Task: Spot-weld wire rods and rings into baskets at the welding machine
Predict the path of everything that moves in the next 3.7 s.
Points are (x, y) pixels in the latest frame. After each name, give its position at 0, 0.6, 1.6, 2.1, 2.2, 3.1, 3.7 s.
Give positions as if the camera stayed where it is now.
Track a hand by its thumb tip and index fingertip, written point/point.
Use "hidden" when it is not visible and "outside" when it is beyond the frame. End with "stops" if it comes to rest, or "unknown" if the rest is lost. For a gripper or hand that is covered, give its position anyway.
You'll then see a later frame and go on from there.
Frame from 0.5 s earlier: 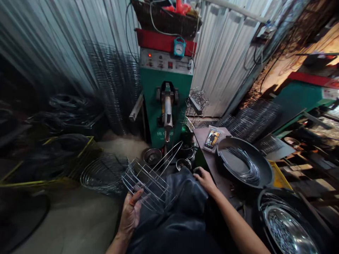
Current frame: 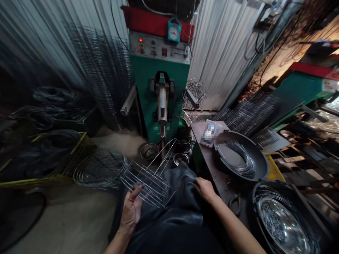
wire basket with handle: (147, 183) (142, 190) (148, 187) (150, 175) (151, 175) (151, 166) (148, 164)
left hand: (139, 188)/(138, 188) (135, 197)/(135, 193) (165, 161)/(162, 158) (165, 151)/(161, 149) (165, 150)/(161, 148) (163, 141)/(160, 141) (160, 140)/(155, 140)
right hand: (193, 182)/(193, 184) (167, 158)/(169, 164) (168, 152)/(169, 159) (168, 142)/(168, 149) (168, 142)/(168, 149) (166, 135)/(166, 140) (165, 163)/(162, 164)

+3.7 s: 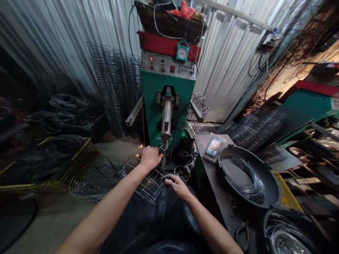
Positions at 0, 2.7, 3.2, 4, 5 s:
left hand: (161, 154)/(156, 153) (114, 208)/(109, 194) (139, 193)/(133, 185) (139, 193)/(137, 186) (140, 191)/(135, 186)
right hand: (165, 180)/(162, 181) (168, 177)/(169, 171) (214, 151)/(223, 143) (214, 149)/(219, 139) (205, 160)/(206, 152)

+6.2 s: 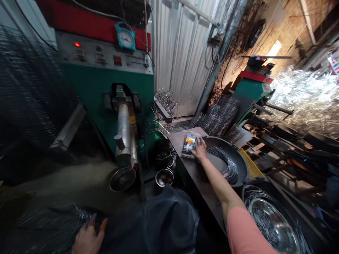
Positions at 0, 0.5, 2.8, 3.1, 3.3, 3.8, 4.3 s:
oval wire basket: hidden hidden hidden hidden (38, 242) outside outside
right hand: (191, 148)/(197, 137) (191, 144)/(194, 131) (185, 173)/(183, 160) (174, 211)/(172, 193) (172, 203)/(170, 191) (162, 192)/(162, 180) outside

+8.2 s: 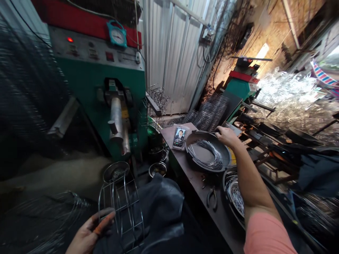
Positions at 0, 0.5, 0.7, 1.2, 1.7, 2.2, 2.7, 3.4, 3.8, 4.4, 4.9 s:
oval wire basket: (122, 210) (118, 216) (116, 216) (107, 195) (114, 184) (112, 176) (113, 174) (113, 172) (112, 174) (115, 171) (114, 170)
U-shaped wire rods: (212, 134) (177, 161) (163, 169) (144, 167) (142, 164) (138, 163) (138, 158) (138, 156) (137, 157) (145, 156) (136, 157)
left hand: (114, 214)/(113, 210) (110, 223)/(111, 216) (106, 219)/(107, 214) (102, 191)/(100, 188) (111, 177)/(109, 176) (111, 168)/(111, 169) (113, 163)/(113, 165) (113, 160)/(111, 161) stops
right hand: (215, 133)/(214, 133) (186, 150)/(185, 150) (170, 159)/(170, 159) (151, 161)/(150, 160) (151, 156)/(150, 157) (147, 152)/(146, 154) (146, 149)/(146, 150) (146, 147)/(146, 148) (148, 147)/(146, 147) (157, 155)/(156, 155) (143, 153)/(141, 154)

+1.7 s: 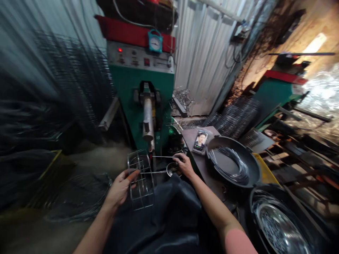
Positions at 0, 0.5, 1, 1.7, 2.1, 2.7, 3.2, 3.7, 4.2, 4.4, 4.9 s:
oval wire basket: (140, 179) (139, 171) (140, 169) (140, 167) (139, 169) (142, 167) (141, 166) (141, 163) (141, 162) (141, 161) (140, 192)
U-shaped wire rods: (164, 164) (161, 162) (161, 157) (161, 155) (160, 156) (167, 157) (159, 156) (158, 152) (159, 151) (159, 150) (168, 163)
left hand: (139, 172)/(137, 171) (140, 163)/(139, 164) (142, 159)/(141, 161) (141, 156)/(139, 157) (141, 156)/(138, 157) (142, 158)/(139, 158) (141, 157)/(139, 158) (140, 153)/(138, 154) (141, 149)/(138, 151) (141, 150)/(138, 151) (123, 180)/(130, 175)
right hand: (173, 158)/(172, 158) (169, 153)/(168, 154) (169, 150)/(168, 151) (169, 148)/(168, 149) (170, 148)/(169, 148) (178, 157)/(177, 157) (166, 154)/(164, 154) (164, 150)/(163, 151) (164, 147)/(163, 148) (165, 147)/(164, 147) (150, 193)/(148, 198)

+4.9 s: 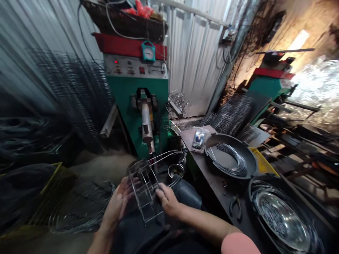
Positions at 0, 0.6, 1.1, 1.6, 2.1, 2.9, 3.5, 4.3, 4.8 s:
oval wire basket: (146, 190) (148, 203) (128, 202) (132, 202) (133, 205) (138, 190) (145, 176) (147, 169) (147, 170)
U-shaped wire rods: (169, 162) (179, 192) (166, 187) (169, 185) (161, 190) (158, 177) (160, 164) (161, 156) (161, 157)
left hand: (129, 181)/(134, 177) (144, 238)/(145, 219) (128, 218)/(123, 204) (128, 208)/(125, 199) (130, 204)/(127, 195) (138, 185)/(132, 181) (144, 167)/(138, 164) (145, 159)/(141, 157) (145, 158)/(141, 158)
right hand: (156, 191)/(154, 196) (160, 164)/(160, 177) (189, 156)/(187, 152) (189, 174)/(185, 170) (172, 194)/(168, 190) (164, 171)/(163, 171) (162, 157)/(166, 159) (161, 149)/(165, 151) (162, 152)/(163, 150)

